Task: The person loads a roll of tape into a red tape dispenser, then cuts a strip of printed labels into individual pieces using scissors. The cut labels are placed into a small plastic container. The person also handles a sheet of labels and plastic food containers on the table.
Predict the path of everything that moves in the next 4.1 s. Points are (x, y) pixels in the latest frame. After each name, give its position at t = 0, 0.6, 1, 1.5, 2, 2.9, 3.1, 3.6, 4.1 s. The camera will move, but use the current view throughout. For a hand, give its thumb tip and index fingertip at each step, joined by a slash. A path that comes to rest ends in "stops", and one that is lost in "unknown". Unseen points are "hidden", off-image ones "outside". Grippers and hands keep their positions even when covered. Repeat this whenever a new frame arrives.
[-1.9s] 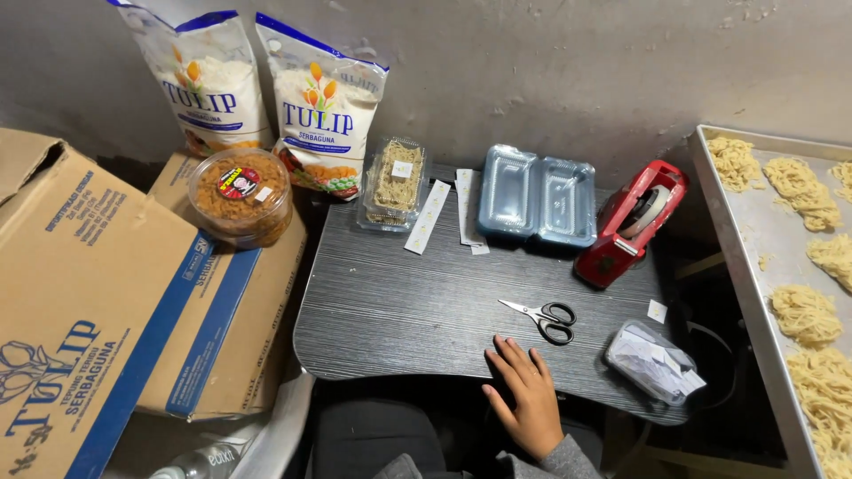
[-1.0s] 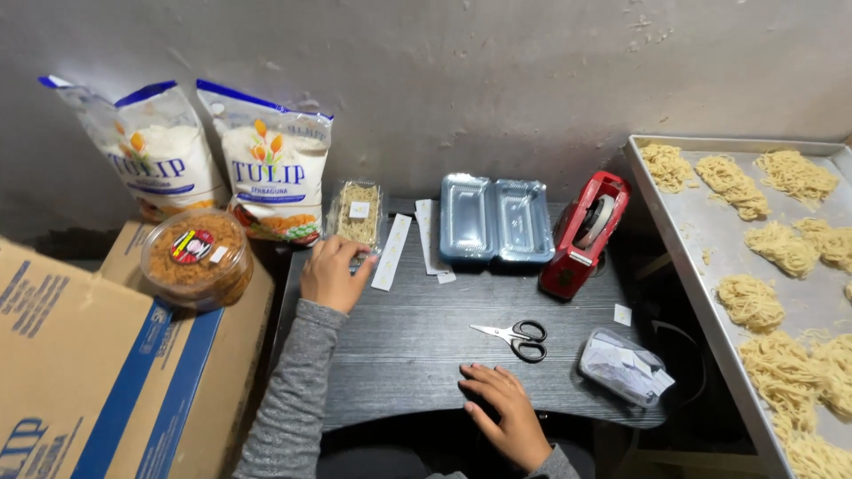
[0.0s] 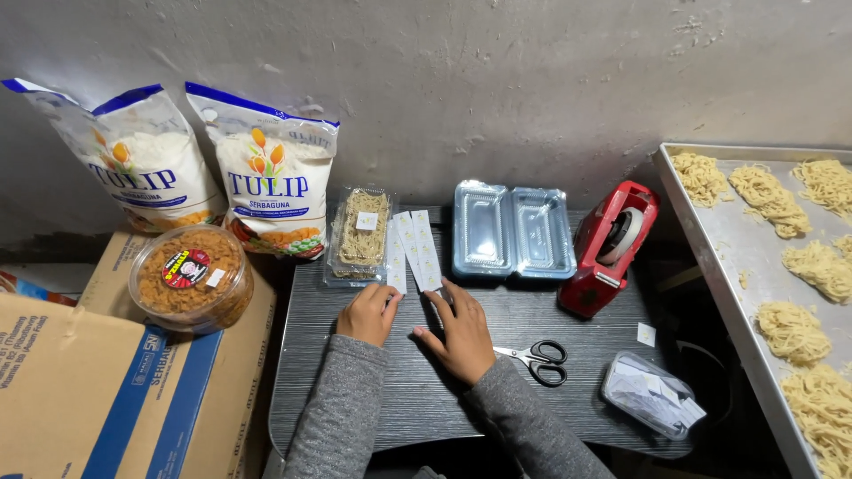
bunch of white printed label strips: (419, 253) (419, 277) (414, 268) (422, 283) (426, 289) (322, 363) (318, 355) (339, 339) (405, 307)
left hand: (400, 298)/(396, 298) (429, 311)/(417, 301) (412, 303)/(400, 283) (425, 315)/(398, 302) (428, 313)/(409, 308) (349, 368)/(350, 348) (348, 358)/(355, 339) (357, 336)/(370, 328) (413, 294)/(426, 316)
right hand: (414, 330)/(427, 296) (444, 299)/(450, 283) (417, 292)/(423, 289) (461, 329)/(460, 310) (529, 376)/(532, 340) (386, 336)/(403, 325) (383, 335)/(395, 315) (379, 324)/(387, 300) (436, 289)/(444, 275)

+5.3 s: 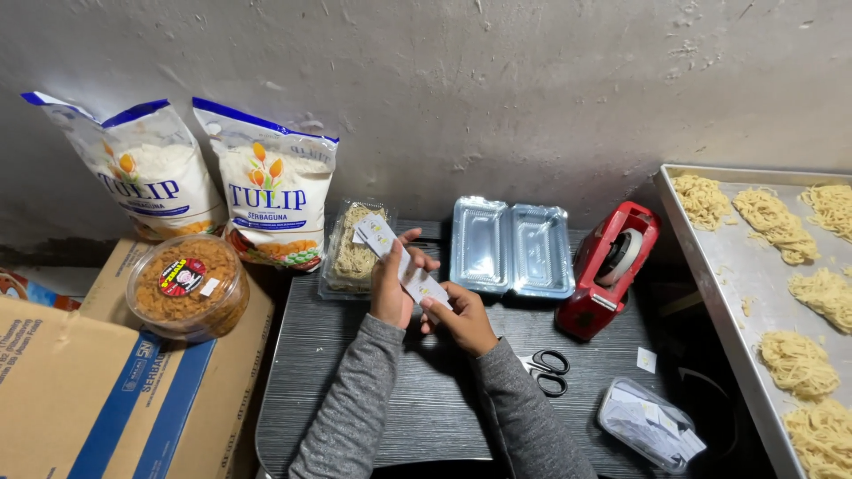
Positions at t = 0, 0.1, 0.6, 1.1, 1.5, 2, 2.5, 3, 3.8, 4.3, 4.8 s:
bunch of white printed label strips: (403, 265) (400, 257) (387, 258) (380, 263) (379, 264) (415, 260) (412, 263) (402, 266) (403, 275) (413, 280) (410, 278)
left hand: (394, 241)/(417, 235) (370, 223)/(402, 224) (323, 253)/(367, 254) (320, 263)/(369, 263) (317, 260)/(367, 269) (316, 236)/(386, 258) (329, 240)/(367, 262) (312, 274)/(362, 287) (314, 298)/(368, 304) (324, 282)/(373, 299) (314, 271)/(372, 295)
right hand: (421, 303)/(420, 300) (430, 297)/(428, 286) (530, 269)/(543, 219) (508, 289)/(494, 224) (477, 256)/(483, 210) (463, 270)/(457, 260) (492, 259)/(477, 239) (484, 287)/(469, 282) (477, 295)/(482, 237) (476, 286)/(471, 257) (455, 299)/(461, 253)

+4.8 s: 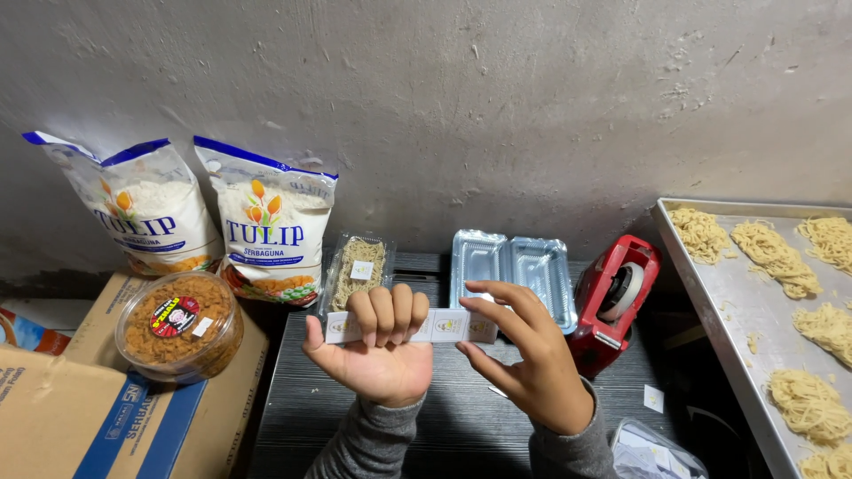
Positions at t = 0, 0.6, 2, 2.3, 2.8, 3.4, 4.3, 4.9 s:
bunch of white printed label strips: (411, 326) (412, 324) (447, 336) (449, 335) (453, 333) (457, 344) (448, 361) (449, 370)
black-handled scissors: (528, 402) (528, 402) (528, 402) (528, 402) (528, 402) (528, 402) outside outside
small clear plastic container of cut labels: (656, 455) (656, 455) (656, 455) (656, 455) (656, 455) (656, 455) outside outside
left hand: (312, 320)/(372, 345) (320, 317)/(371, 339) (482, 367)/(486, 321) (483, 364)/(485, 321) (479, 366)/(480, 319) (494, 375)/(490, 326) (469, 372)/(464, 345) (468, 380)/(463, 353)
right hand: (458, 347)/(463, 299) (472, 352)/(500, 262) (517, 336)/(556, 247) (519, 338)/(560, 248) (525, 337)/(568, 247) (527, 403)/(542, 357) outside (565, 468)/(575, 458)

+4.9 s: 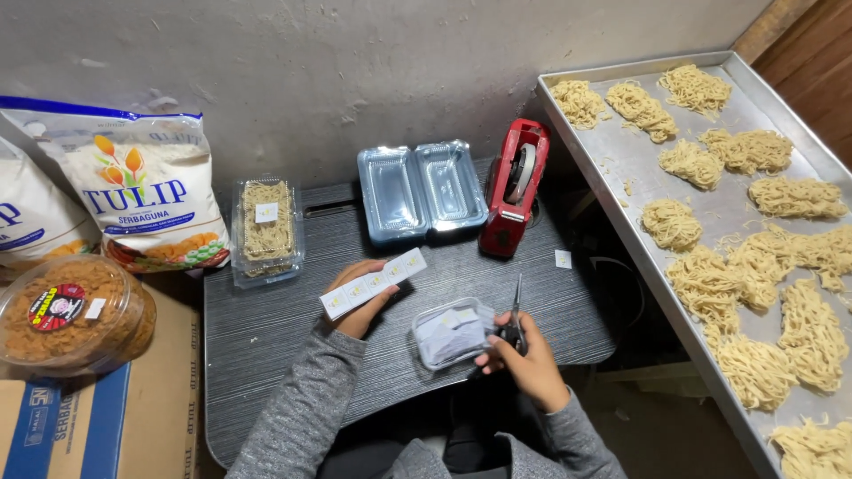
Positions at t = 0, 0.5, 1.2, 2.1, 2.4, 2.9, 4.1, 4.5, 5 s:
bunch of white printed label strips: (374, 283) (371, 283) (357, 272) (361, 289) (355, 299) (353, 304) (364, 313) (361, 314) (358, 320)
black-handled scissors: (515, 322) (618, 275) (418, 317) (424, 334) (411, 352) (401, 350) (404, 343) stops
small clear plastic container of cut labels: (454, 334) (387, 309) stops
left hand: (394, 287)/(383, 265) (396, 288)/(380, 266) (382, 274)/(364, 254) (382, 294)/(373, 273) (376, 305)/(365, 281) (376, 310)/(365, 288) (387, 320)/(377, 297) stops
right hand: (495, 336)/(502, 326) (613, 271)/(619, 274) (428, 347)/(430, 318) (450, 343)/(429, 342) (422, 378)/(411, 346) (407, 362)/(395, 350) (407, 350)/(399, 351) (402, 349)/(409, 365) (402, 347)/(395, 353)

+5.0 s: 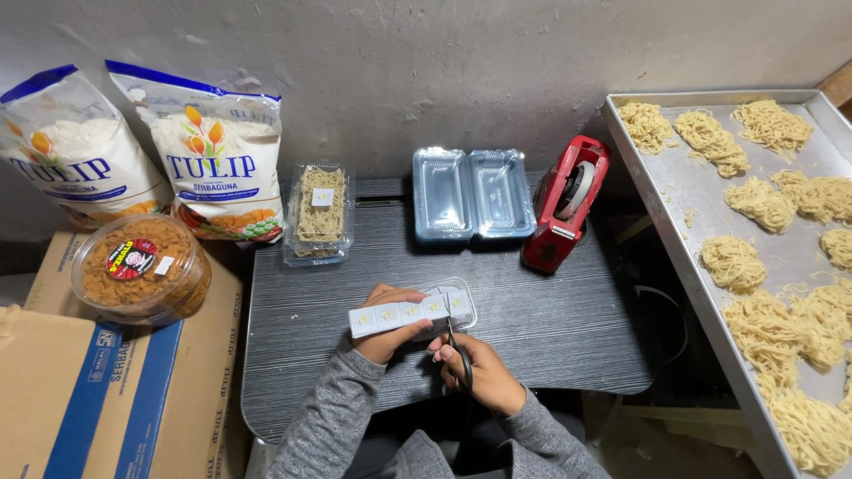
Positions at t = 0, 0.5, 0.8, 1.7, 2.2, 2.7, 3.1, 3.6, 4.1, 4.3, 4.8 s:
black-handled scissors: (453, 342) (452, 340) (451, 340) (456, 336) (452, 333) (467, 318) (473, 316) (448, 361) (445, 350) stops
left hand: (428, 323)/(422, 299) (430, 324)/(424, 300) (430, 325)/(424, 302) (429, 328)/(425, 303) (427, 329)/(422, 304) (431, 338)/(425, 308) (424, 342)/(415, 309) (414, 323)/(400, 298) (421, 331)/(408, 303) stops
right hand: (441, 347)/(432, 351) (441, 346)/(444, 363) (440, 346)/(439, 361) (439, 341)/(446, 357) (437, 337)/(440, 354) (448, 322)/(446, 325) (452, 320)/(452, 323) (431, 378)/(426, 353) (427, 360)/(417, 344) (426, 359)/(417, 345) (426, 360)/(425, 357)

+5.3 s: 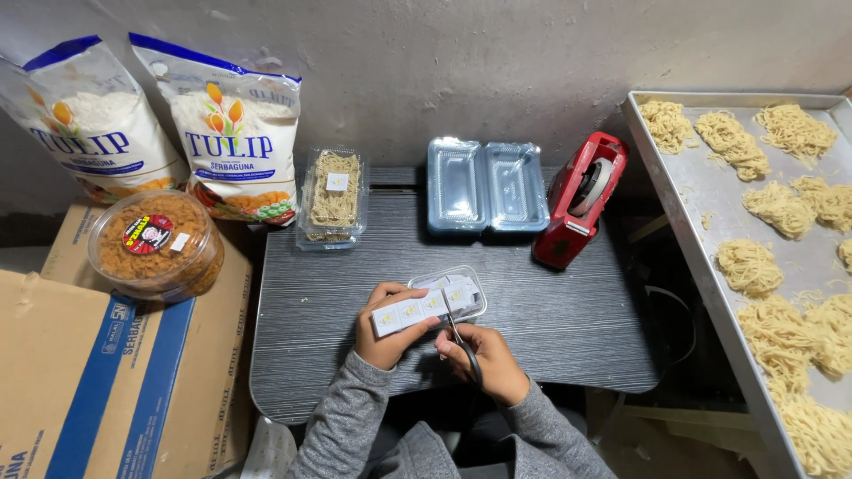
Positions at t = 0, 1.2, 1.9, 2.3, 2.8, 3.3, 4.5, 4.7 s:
bunch of white printed label strips: (417, 309) (415, 314) (433, 313) (425, 295) (432, 304) (431, 304) (425, 309) (426, 312)
black-handled scissors: (457, 335) (457, 327) (482, 307) (480, 334) (456, 338) (456, 337) (454, 328) (456, 327)
right hand: (438, 342)/(443, 352) (438, 331)/(444, 346) (460, 313)/(460, 315) (458, 343)/(456, 326) (439, 350)/(431, 342) (438, 347)/(435, 346) (435, 334)/(444, 353) (437, 331)/(446, 352)

